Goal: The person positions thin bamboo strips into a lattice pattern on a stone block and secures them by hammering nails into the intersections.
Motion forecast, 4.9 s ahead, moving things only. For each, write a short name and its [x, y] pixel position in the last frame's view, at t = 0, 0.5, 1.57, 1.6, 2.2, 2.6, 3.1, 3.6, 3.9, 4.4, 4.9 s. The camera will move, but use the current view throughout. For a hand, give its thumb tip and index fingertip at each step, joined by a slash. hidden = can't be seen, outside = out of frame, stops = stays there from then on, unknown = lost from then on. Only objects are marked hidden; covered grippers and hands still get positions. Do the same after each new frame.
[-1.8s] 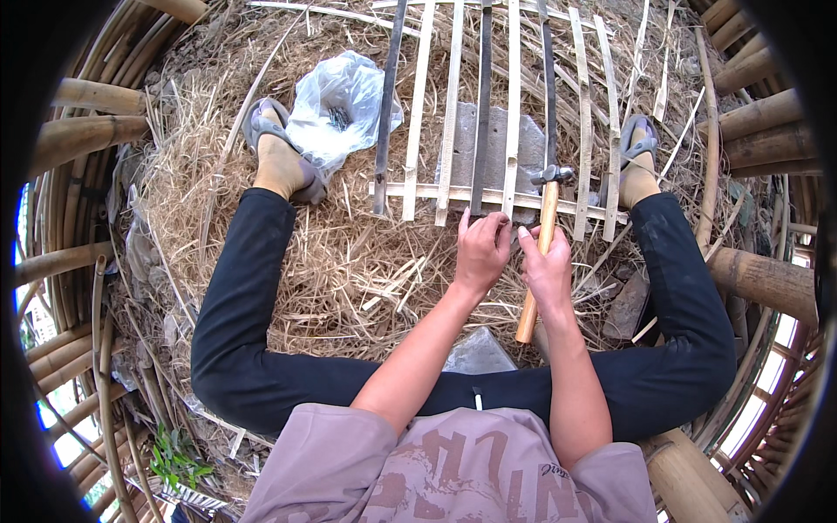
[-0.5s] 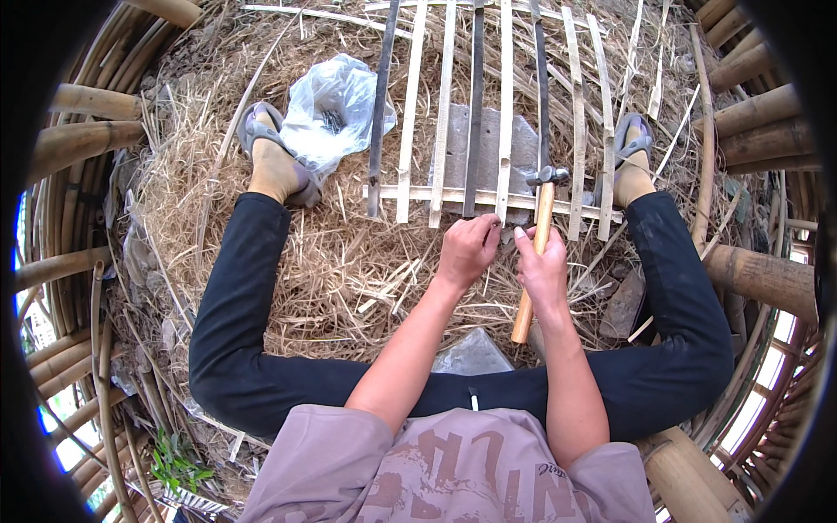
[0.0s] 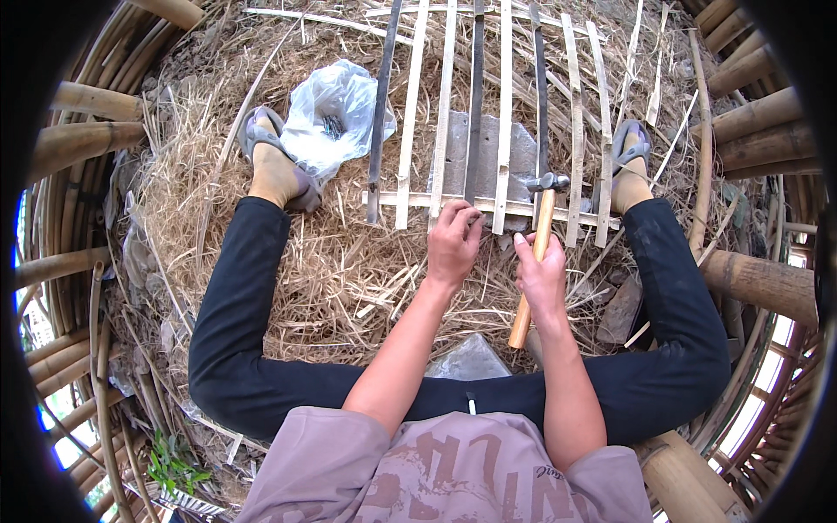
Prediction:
ball-peen hammer with wooden handle: [540, 243] [545, 242] [583, 255] [584, 256] [579, 257] [575, 258] [533, 238] [545, 233] [522, 242] [514, 252] [512, 247]
left hand: [478, 219]/[475, 212] [476, 208]/[473, 203] [468, 203]/[468, 200] [467, 203]/[468, 200] [463, 204]/[465, 200] [465, 205]/[466, 199] stops
right hand: [517, 237]/[526, 242] [521, 235]/[530, 240] [559, 259]/[564, 253] [559, 259]/[564, 254] [553, 258]/[559, 255] [549, 259]/[554, 255] [531, 254]/[540, 261] [538, 243]/[547, 251] [522, 253]/[533, 255] [510, 257]/[521, 256] [508, 255]/[519, 256]

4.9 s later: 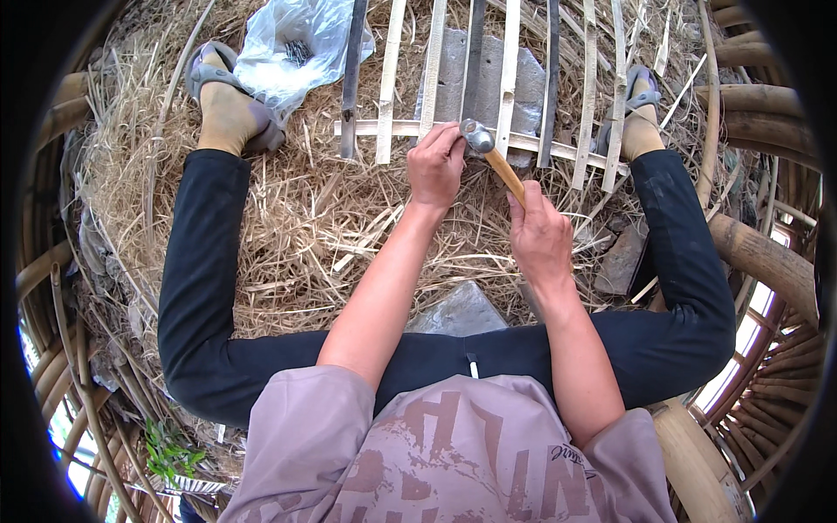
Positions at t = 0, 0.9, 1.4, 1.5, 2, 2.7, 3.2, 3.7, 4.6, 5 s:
ball-peen hammer with wooden handle: [515, 187] [514, 194] [514, 196] [520, 184] [535, 173] [530, 175] [526, 177] [525, 179] [537, 152] [536, 159]
right hand: [511, 196]/[522, 197] [513, 203]/[523, 204] [512, 200]/[524, 206] [514, 195]/[525, 202] [526, 183]/[535, 189] [523, 188]/[530, 198] [521, 189]/[527, 199] [520, 191]/[528, 200] [546, 170]/[558, 164] [538, 173]/[551, 168]

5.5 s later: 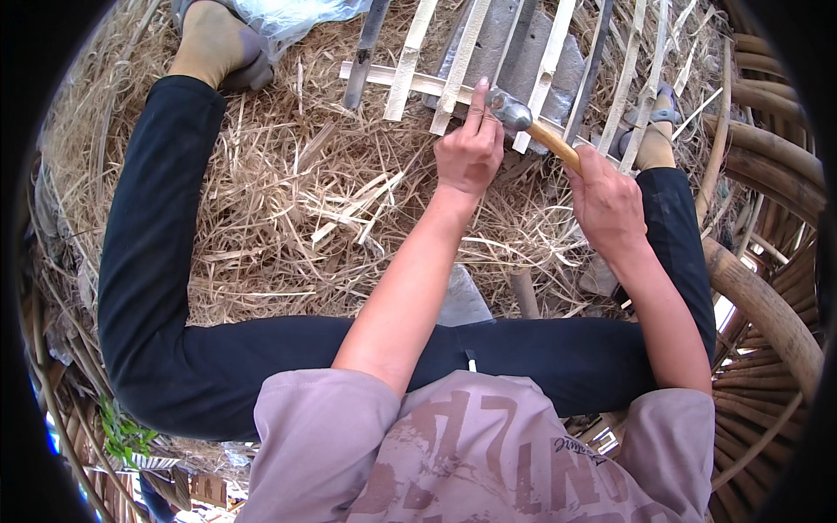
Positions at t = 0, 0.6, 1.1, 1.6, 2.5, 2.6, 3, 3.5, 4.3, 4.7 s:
ball-peen hammer with wooden handle: [565, 152] [566, 153] [563, 158] [572, 160] [571, 154] [558, 151] [568, 163] [562, 153] [578, 160] [574, 167]
left hand: [493, 122]/[490, 108] [492, 124]/[491, 101] [494, 121]/[492, 98] [499, 118]/[496, 100] [497, 121]/[497, 96] [496, 124]/[496, 102] [497, 122]/[499, 92] [500, 122]/[497, 97] [499, 119]/[499, 98] [498, 116]/[497, 91]

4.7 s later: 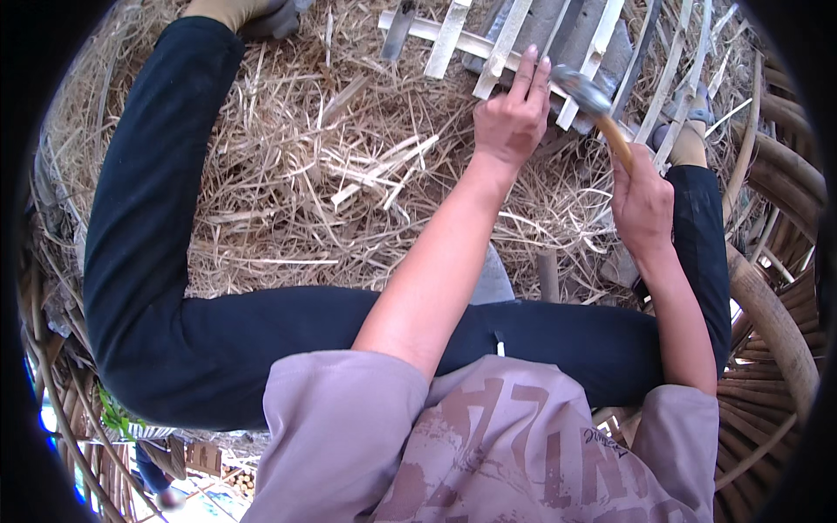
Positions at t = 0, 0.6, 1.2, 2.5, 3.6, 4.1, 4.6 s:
ball-peen hammer with wooden handle: [620, 148] [609, 131] [616, 132] [590, 150] [614, 141] [613, 137] [601, 135]
left hand: [542, 85]/[543, 59] [544, 93]/[545, 66] [542, 91]/[518, 51] [530, 96]/[520, 108] stops
right hand: [614, 156]/[625, 154] [613, 154]/[623, 151] [615, 144]/[623, 138] [588, 162]/[599, 157] [610, 150]/[620, 147] stops

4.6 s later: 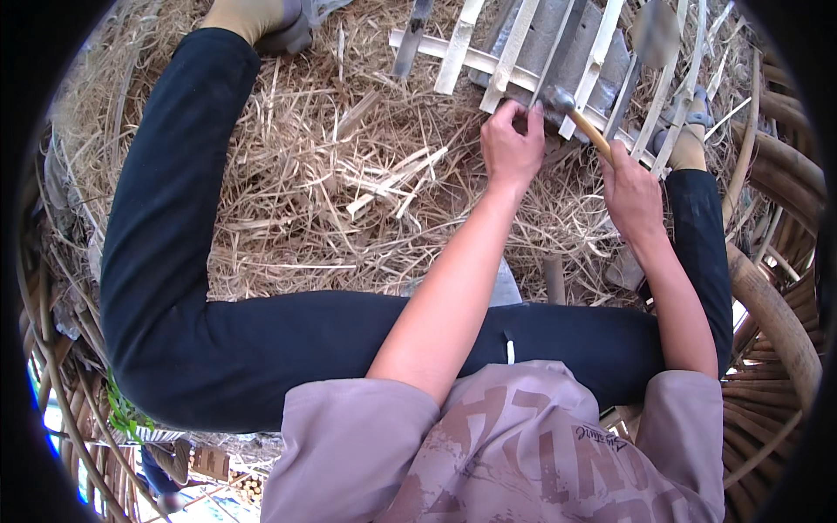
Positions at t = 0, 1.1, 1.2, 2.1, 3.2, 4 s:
ball-peen hammer with wooden handle: [599, 143] [613, 138] [600, 131] [740, 128] [785, 140] [785, 128]
left hand: [539, 105]/[528, 120] [535, 99]/[524, 115] [535, 101]/[522, 117] [589, 86]/[572, 88] outside [500, 1]/outside
right hand: [606, 155]/[612, 151] [610, 148]/[621, 146] [603, 143]/[614, 143] [744, 141]/[738, 132] unknown

